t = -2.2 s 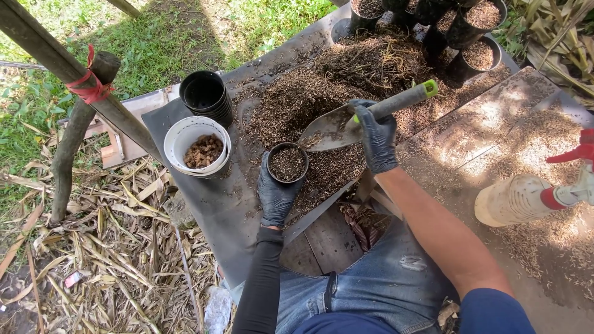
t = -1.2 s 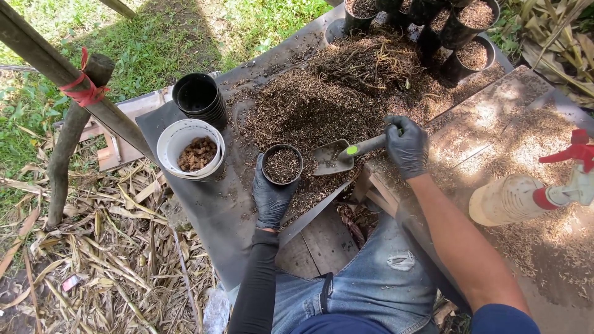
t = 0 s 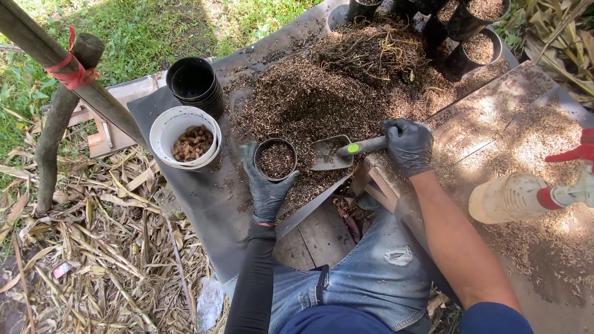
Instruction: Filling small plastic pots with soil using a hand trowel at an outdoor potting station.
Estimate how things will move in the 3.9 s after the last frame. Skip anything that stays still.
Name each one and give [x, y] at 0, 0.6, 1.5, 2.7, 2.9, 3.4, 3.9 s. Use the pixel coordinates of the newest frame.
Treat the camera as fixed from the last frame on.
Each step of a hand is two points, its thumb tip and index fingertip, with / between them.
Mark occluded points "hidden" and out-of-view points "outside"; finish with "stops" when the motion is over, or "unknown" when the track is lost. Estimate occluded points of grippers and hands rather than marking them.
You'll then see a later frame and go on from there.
small brown rhizome piece: hidden hidden hidden [188, 126] [187, 124] [249, 136] [278, 153]
left hand: [298, 171]/[245, 143] [297, 170]/[250, 145] [288, 164]/[249, 147] [291, 167]/[256, 146] [290, 168]/[254, 145] [288, 167]/[255, 144] [295, 173]/[254, 144]
right hand: [391, 133]/[382, 131] [393, 128]/[385, 123] [170, 149]/[176, 150] [178, 131]/[171, 120] [183, 124]/[173, 118] [248, 141]/[245, 131] [282, 156]/[282, 148]

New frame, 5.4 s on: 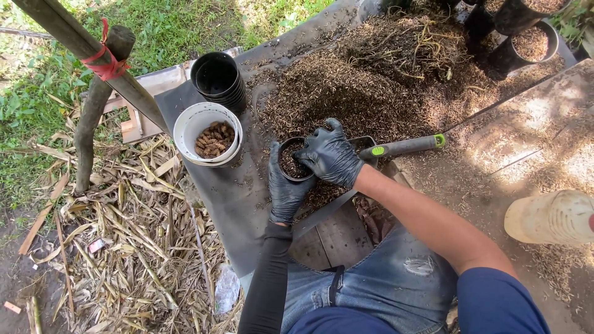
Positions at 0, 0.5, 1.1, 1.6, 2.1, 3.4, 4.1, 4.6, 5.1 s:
left hand: [306, 167]/[275, 142] [309, 173]/[286, 149] [305, 173]/[287, 149] [307, 172]/[285, 150] [311, 172]/[283, 147] [302, 169]/[277, 150] [294, 168]/[272, 148] [297, 168]/[264, 148] [299, 168]/[264, 147]
right hand: [301, 157]/[302, 150] [295, 164]/[302, 155] [299, 150]/[295, 151] [299, 163]/[303, 157] [302, 164]/[304, 158] [300, 152]/[292, 148] [288, 161]/[284, 139] [286, 178]/[282, 155] [285, 175]/[278, 153]

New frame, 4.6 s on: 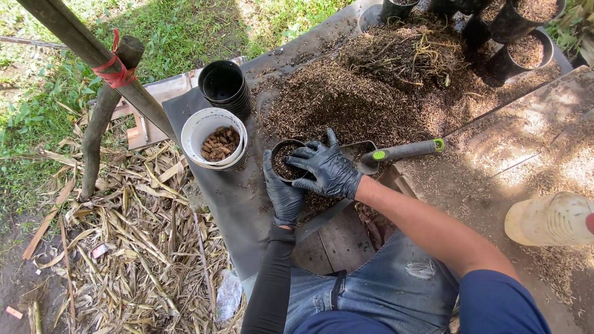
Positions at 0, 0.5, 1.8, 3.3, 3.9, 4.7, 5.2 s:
right hand: [290, 181]/[286, 159] [289, 179]/[282, 157] [291, 182]/[283, 148] [293, 182]/[285, 146] [292, 183]/[285, 147] [288, 186]/[282, 149] [289, 187]/[280, 152]

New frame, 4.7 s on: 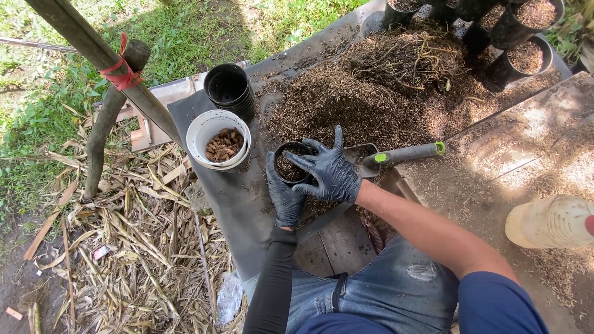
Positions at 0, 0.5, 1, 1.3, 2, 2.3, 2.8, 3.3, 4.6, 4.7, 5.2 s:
right hand: [291, 186]/[285, 150] [291, 188]/[283, 153] [289, 189]/[284, 154] [292, 201]/[281, 164] [291, 190]/[284, 156] [289, 197]/[280, 161] [290, 192]/[283, 150] [290, 196]/[283, 159] [291, 203]/[281, 165] [292, 207]/[280, 169] [291, 194]/[290, 145]

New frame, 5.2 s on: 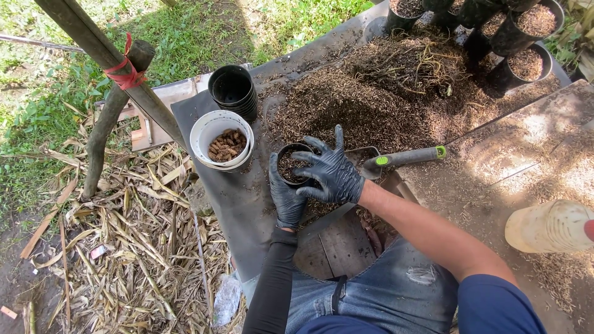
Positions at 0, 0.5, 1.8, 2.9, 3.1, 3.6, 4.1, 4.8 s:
hand trowel with gray and green handle: [383, 161] [383, 161] [383, 161] [384, 162] [385, 163] [371, 165] [397, 160] [375, 199]
left hand: [307, 173]/[276, 154] [313, 172]/[278, 154] [317, 171]/[276, 152] [316, 174]/[267, 150] [314, 175]/[266, 151] [316, 176]/[272, 153] [324, 174]/[280, 156] [318, 174]/[279, 152]
right hand: [294, 194]/[294, 145] [295, 181]/[291, 153] [295, 179]/[288, 149] [406, 169]/[412, 154] [416, 166]/[417, 149] [359, 154]/[364, 132] [372, 157]/[370, 144] [364, 189]/[363, 190]

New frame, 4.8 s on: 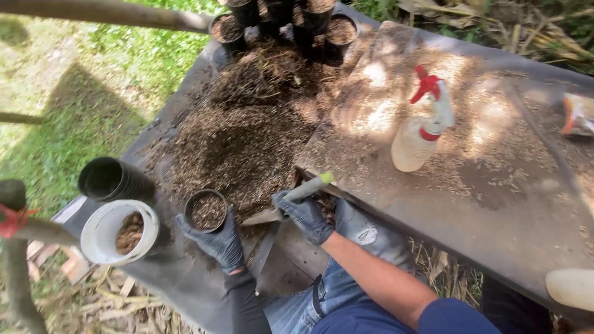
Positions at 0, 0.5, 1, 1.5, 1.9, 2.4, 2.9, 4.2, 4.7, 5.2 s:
hand trowel with gray and green handle: [282, 201] [281, 185] [267, 182] [256, 189] [233, 200] [248, 201] [238, 209] [234, 207] [255, 180] [273, 191]
right hand: [274, 197]/[276, 197] [270, 184]/[277, 178] [258, 183]/[267, 175] [253, 193]/[261, 182] [228, 210]/[234, 198] [241, 206]/[247, 196] [229, 220]/[235, 208] [233, 204]/[224, 201] [245, 185]/[252, 162] [266, 191]/[274, 181]

